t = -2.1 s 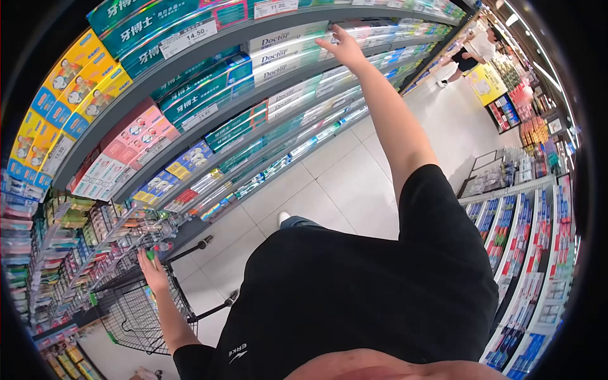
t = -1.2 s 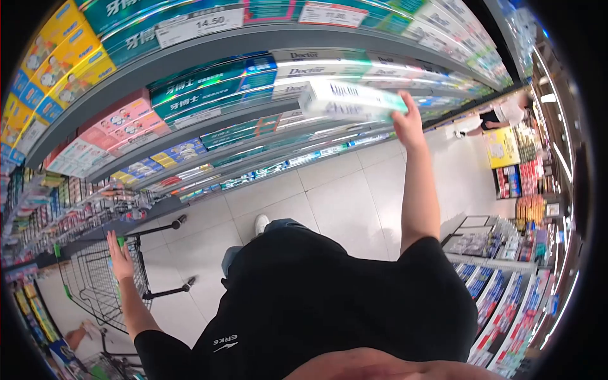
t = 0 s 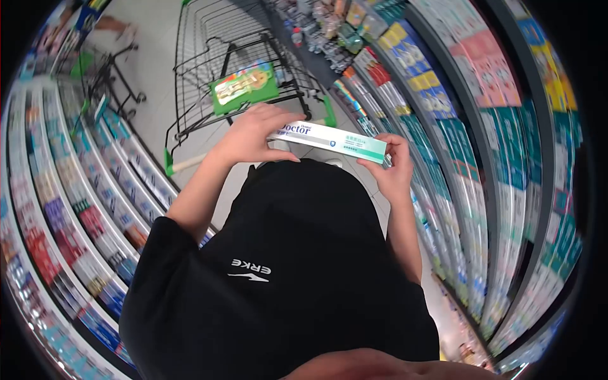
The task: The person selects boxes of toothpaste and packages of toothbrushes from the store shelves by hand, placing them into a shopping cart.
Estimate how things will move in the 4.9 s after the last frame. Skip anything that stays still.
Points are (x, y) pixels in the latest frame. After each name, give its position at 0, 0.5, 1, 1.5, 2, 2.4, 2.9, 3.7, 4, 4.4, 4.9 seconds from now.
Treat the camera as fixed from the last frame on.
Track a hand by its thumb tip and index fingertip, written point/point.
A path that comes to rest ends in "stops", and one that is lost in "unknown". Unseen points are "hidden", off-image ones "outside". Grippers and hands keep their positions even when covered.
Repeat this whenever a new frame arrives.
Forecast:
white Doctor toothpaste box: (328, 142) (248, 118) (298, 102) (307, 117) (299, 106) (286, 86) (236, 104) (239, 84) stops
green cartoon toothbrush pack: (241, 85) (241, 85) (244, 97) (246, 94) (245, 102) (239, 99) (176, 121) (214, 103) (242, 97) (246, 97) (244, 91)
left hand: (293, 153)/(299, 115) (228, 130)/(226, 112) (241, 104)/(226, 92) (249, 104)/(229, 88) (241, 117)/(232, 97) (236, 115)/(229, 99) (178, 136)/(161, 131) (213, 116)/(201, 103) (237, 108)/(235, 91) (239, 104)/(241, 90) (237, 101)/(232, 91)
right hand: (357, 158)/(380, 139) (281, 134)/(275, 91) (321, 122)/(329, 100) (331, 138)/(340, 119) (324, 124)/(332, 105) (308, 106)/(316, 86) (257, 105)/(255, 93) (262, 97)/(255, 84) (279, 123)/(278, 110) stops

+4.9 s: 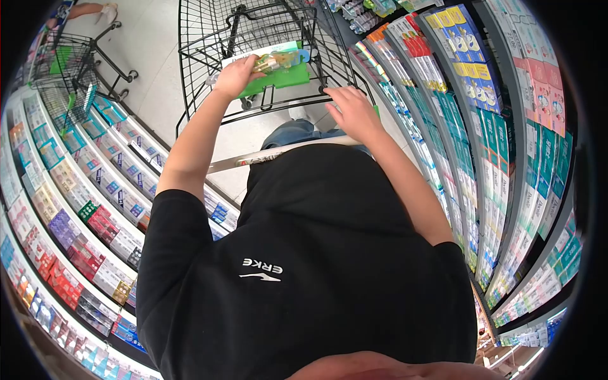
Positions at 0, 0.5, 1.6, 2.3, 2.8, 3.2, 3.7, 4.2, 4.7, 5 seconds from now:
shopping cart with green trim: (261, 52) (260, 49) (240, 24) (223, 1) outside outside outside outside outside outside
green cartoon toothbrush pack: (271, 63) (275, 63) outside stops
left hand: (262, 75)/(255, 63) (267, 72)/(266, 59) (228, 109)/(215, 103) (215, 76)/(204, 74) (210, 47)/(200, 48) (202, 34)/(195, 37) (220, 107)/(223, 111) (189, 118)/(194, 121) (191, 42)/(178, 36) (201, 47)/(188, 47)
right hand: (328, 106)/(328, 92) (336, 112)/(338, 98) (342, 66)/(352, 73) (329, 21)/(341, 27) outside outside outside outside outside outside

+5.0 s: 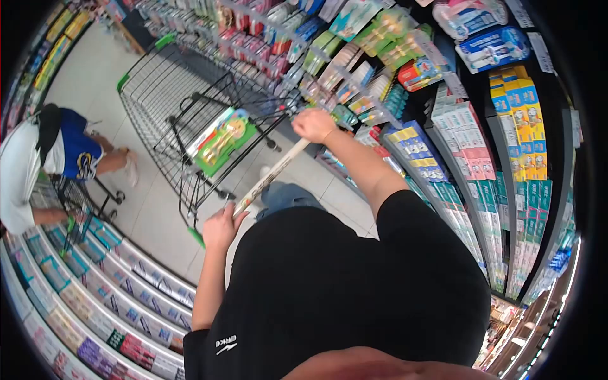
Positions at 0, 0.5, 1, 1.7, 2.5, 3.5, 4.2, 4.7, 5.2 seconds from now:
shopping cart with green trim: (195, 119) (191, 102) (192, 91) (197, 89) (190, 101) (183, 109) (186, 99) (189, 84) (181, 86)
teal and white toothbrush pack: (355, 17) (355, 17) (355, 17) (356, 16) (289, 51) (200, 113) (192, 99) stops
left hand: (246, 213)/(231, 210) (214, 200)/(201, 207) (208, 196)/(195, 198) (209, 192)/(199, 195) (207, 195)/(201, 195) (211, 193)/(203, 196) (210, 190)/(203, 192) (202, 188)/(192, 189) (196, 185)/(184, 186)
right hand: (294, 125)/(300, 126) (274, 118)/(281, 121) (338, 50)/(351, 43) (361, 24)/(365, 25) (301, 51)/(303, 51) (201, 113)/(203, 113) (238, 113)/(244, 110) (248, 120)/(260, 122) (236, 119)/(255, 120)

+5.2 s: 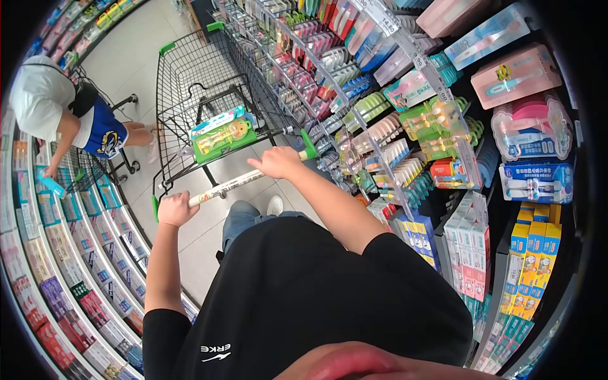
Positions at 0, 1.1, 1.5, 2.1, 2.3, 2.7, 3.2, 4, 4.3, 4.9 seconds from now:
shopping cart with green trim: (211, 106) (197, 104) (188, 96) (177, 87) (176, 80) (173, 68) (168, 56) (159, 44) (158, 41) (166, 31)
left hand: (196, 205)/(185, 201) (194, 204)/(188, 203) (183, 192)/(179, 192) (170, 177)/(166, 176) (166, 171)/(163, 171) (162, 151)/(159, 152) (159, 130)/(157, 133) (148, 113)/(146, 117) (146, 109)/(145, 111) (144, 96)/(142, 98)
right hand: (251, 161)/(271, 166) (278, 162)/(281, 158) (268, 145)/(269, 143) (240, 137)/(254, 127) (224, 130)/(250, 123) (218, 100)/(243, 101) (215, 80)/(239, 83) (201, 67)/(222, 70) (197, 63)/(219, 65) (193, 52)/(213, 55)

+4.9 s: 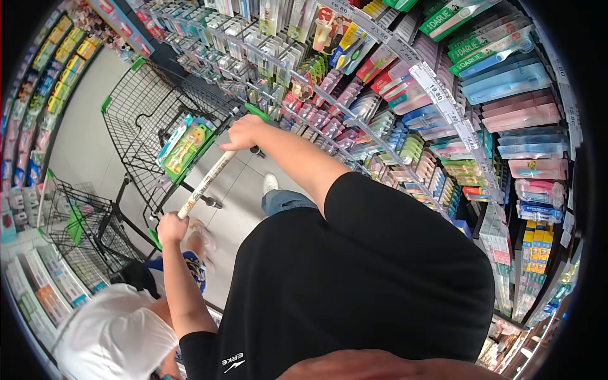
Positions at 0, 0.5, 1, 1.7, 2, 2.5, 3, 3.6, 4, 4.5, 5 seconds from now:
yellow and blue toothbrush pack: (352, 47) (352, 47) (352, 47) (350, 48) (350, 49) (349, 44) (345, 50) (231, 85) (172, 126) stops
left hand: (185, 218)/(180, 218) (173, 208)/(168, 210) (171, 203)/(165, 206) (169, 202)/(162, 205) (170, 203)/(163, 206) (170, 203)/(164, 206) (171, 204)/(165, 207) (172, 208)/(169, 209) (179, 207)/(176, 212) (184, 206)/(181, 211) (184, 205)/(181, 211)
right hand: (223, 151)/(243, 141) (244, 106)/(249, 104) (352, 69)/(371, 62) (349, 64)/(364, 59) (348, 64)/(364, 58) (349, 58)/(358, 56) (351, 62)/(353, 61) (245, 89)/(245, 88) (183, 119)/(184, 120) (176, 126)/(177, 128) (178, 128)/(179, 129)

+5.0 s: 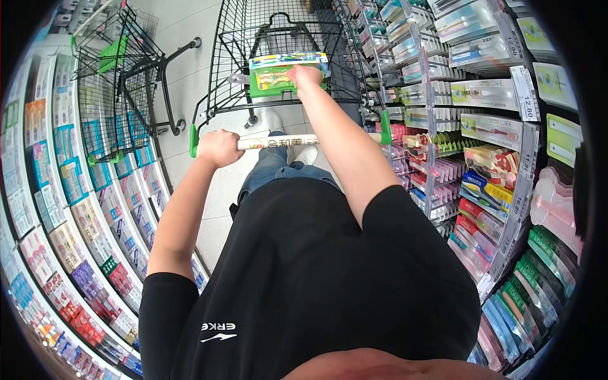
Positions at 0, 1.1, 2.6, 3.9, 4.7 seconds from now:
shopping cart with green trim: (283, 55) (281, 34) outside outside outside
yellow and blue toothbrush pack: (288, 61) outside stops
left hand: (240, 149)/(232, 149) (235, 138)/(226, 136) (226, 82)/(208, 83) (217, 25)/(200, 43) (208, 5)/(194, 17)
right hand: (294, 66)/(294, 66) (327, 107)/(338, 116) (307, 39)/(321, 46) outside/(300, 2) outside

